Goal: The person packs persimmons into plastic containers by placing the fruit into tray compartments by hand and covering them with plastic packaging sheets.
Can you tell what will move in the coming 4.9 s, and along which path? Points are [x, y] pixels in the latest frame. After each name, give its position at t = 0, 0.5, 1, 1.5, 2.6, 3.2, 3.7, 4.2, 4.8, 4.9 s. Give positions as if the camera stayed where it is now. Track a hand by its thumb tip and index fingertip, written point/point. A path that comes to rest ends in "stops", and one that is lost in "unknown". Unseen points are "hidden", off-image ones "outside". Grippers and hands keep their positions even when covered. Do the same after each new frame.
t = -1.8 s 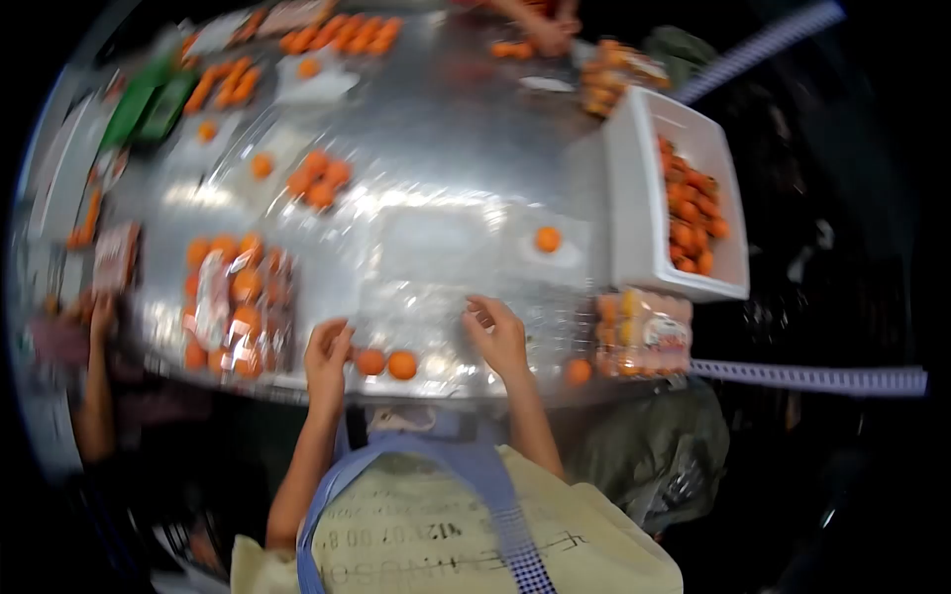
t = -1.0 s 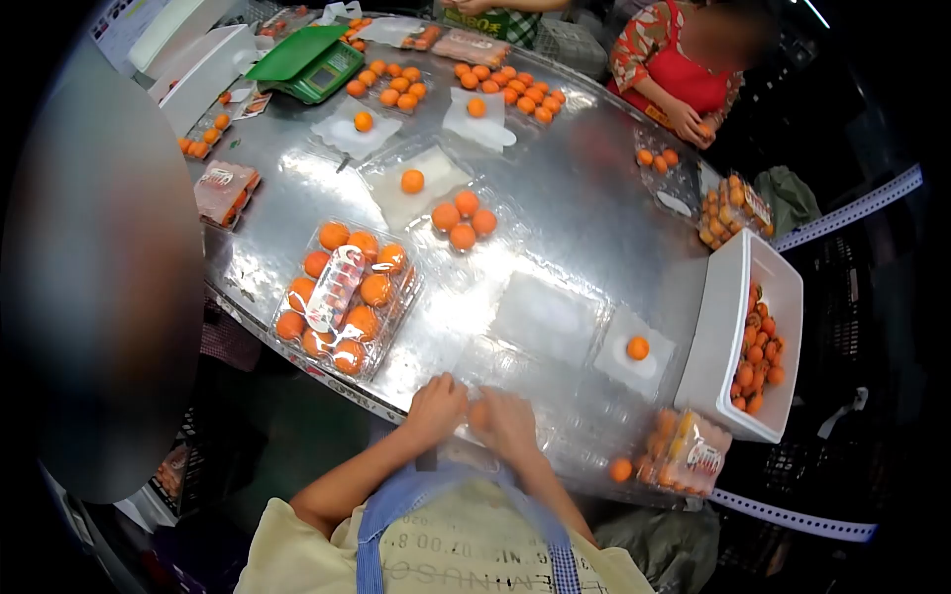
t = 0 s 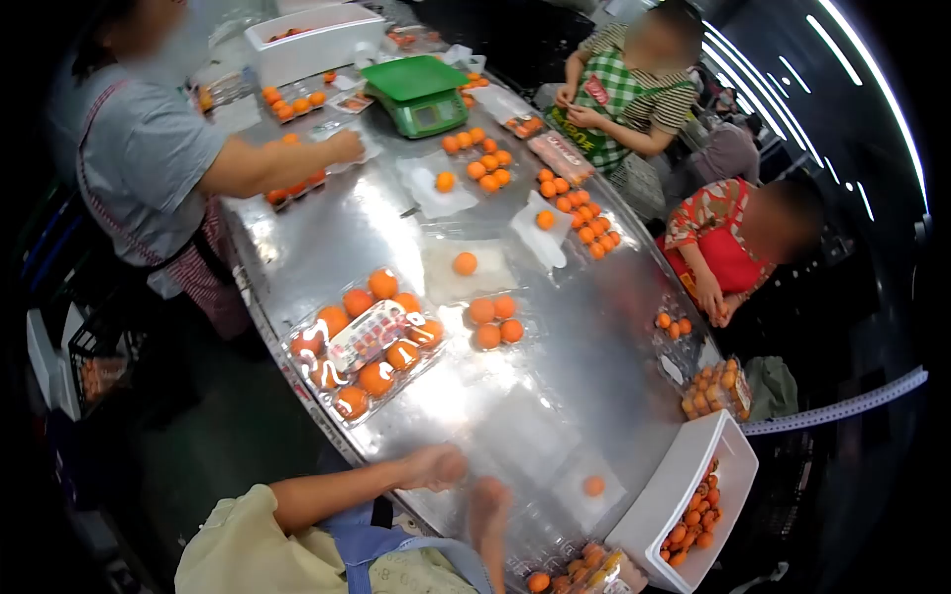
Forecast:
orange persimmon with yellow spot: [447, 468] [452, 468] [456, 467] [461, 467] [494, 485] hidden hidden hidden [473, 470] [467, 449]
orange persimmon: [487, 493] [483, 497] [490, 492] [497, 487] [490, 497] [653, 547] hidden hidden hidden hidden
clear plastic clamshell container with label: [508, 457] [508, 457] [508, 457] [508, 457] [508, 457] [508, 457] [474, 469] [480, 463] stops
left hand: [460, 455]/[461, 471] [468, 458]/[472, 470] [473, 459]/[480, 461] [459, 440]/[473, 458] [479, 459]/[495, 465] [477, 469]/[481, 479] [465, 481]/[468, 476] [458, 478]/[459, 484] [460, 436]/[486, 458] [451, 423]/[478, 436]
right hand: [510, 488]/[482, 480] [497, 490]/[482, 483] [496, 483]/[487, 477] [531, 490]/[508, 471] [474, 489]/[490, 478] [673, 550]/[668, 527] [480, 497]/[493, 484] [479, 495]/[482, 488] [503, 491]/[480, 484] [500, 492]/[478, 485]

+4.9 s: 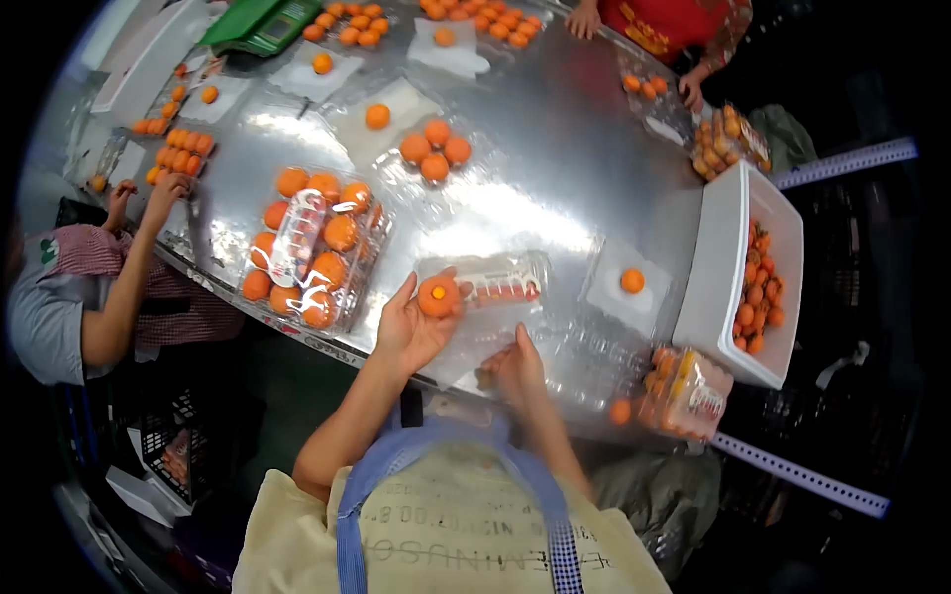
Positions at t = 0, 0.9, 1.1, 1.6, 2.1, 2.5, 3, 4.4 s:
orange persimmon with yellow spot: [438, 296] [389, 262] [395, 266] [448, 303] [465, 308] [465, 306] [474, 317] [452, 284]
clear plastic clamshell container with label: [483, 297] [482, 319] [482, 319] [482, 319] [482, 319] [482, 319] [482, 319] [489, 301]
left hand: [416, 275]/[452, 275] [360, 244]/[390, 234] [369, 249]/[399, 241] [427, 279]/[457, 279] [445, 286]/[477, 283] [447, 283]/[476, 291] [459, 289]/[488, 312] [433, 266]/[465, 259]
right hand: [518, 328]/[493, 330] [495, 336]/[493, 352] [497, 339]/[487, 345] [515, 387]/[521, 378] [526, 393]/[529, 380] [547, 372]/[549, 367] [546, 351]/[539, 346] [525, 327]/[515, 320]

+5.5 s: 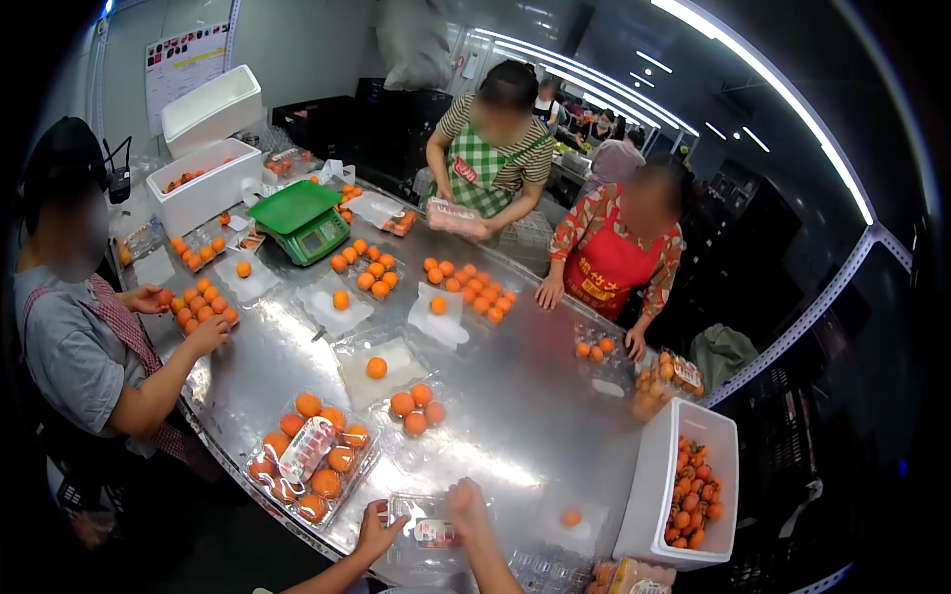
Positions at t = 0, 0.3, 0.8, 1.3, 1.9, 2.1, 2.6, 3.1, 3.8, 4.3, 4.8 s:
orange persimmon with yellow spot: [462, 497] [481, 508] [702, 495] hidden hidden hidden hidden hidden hidden hidden hidden
clear plastic clamshell container with label: [425, 535] [426, 537] [451, 518] [450, 524] [453, 520] [453, 515] [444, 515] [460, 521] [458, 500] [475, 507] [478, 514]
white packaging sheet: hidden hidden hidden hidden hidden hidden [419, 551] [477, 515] [472, 458] [490, 470] [492, 479]
left hand: [406, 520]/[383, 503] [419, 526]/[386, 500] [422, 526]/[410, 505] [420, 521]/[405, 501] [405, 524]/[386, 497] [398, 548]/[378, 520] [410, 553]/[414, 541] [455, 497]/[459, 486] [453, 443]/[442, 443] [452, 463]/[452, 463] [444, 490]/[449, 477]
right hand: [463, 480]/[466, 489] [495, 494]/[484, 494] [716, 492]/[708, 484] [714, 502]/[718, 499] [463, 561]/[472, 528] [465, 557]/[471, 527] [511, 512]/[516, 503] [510, 505]/[515, 496] [533, 467]/[545, 448] [524, 485]/[527, 483] [523, 497]/[527, 490]

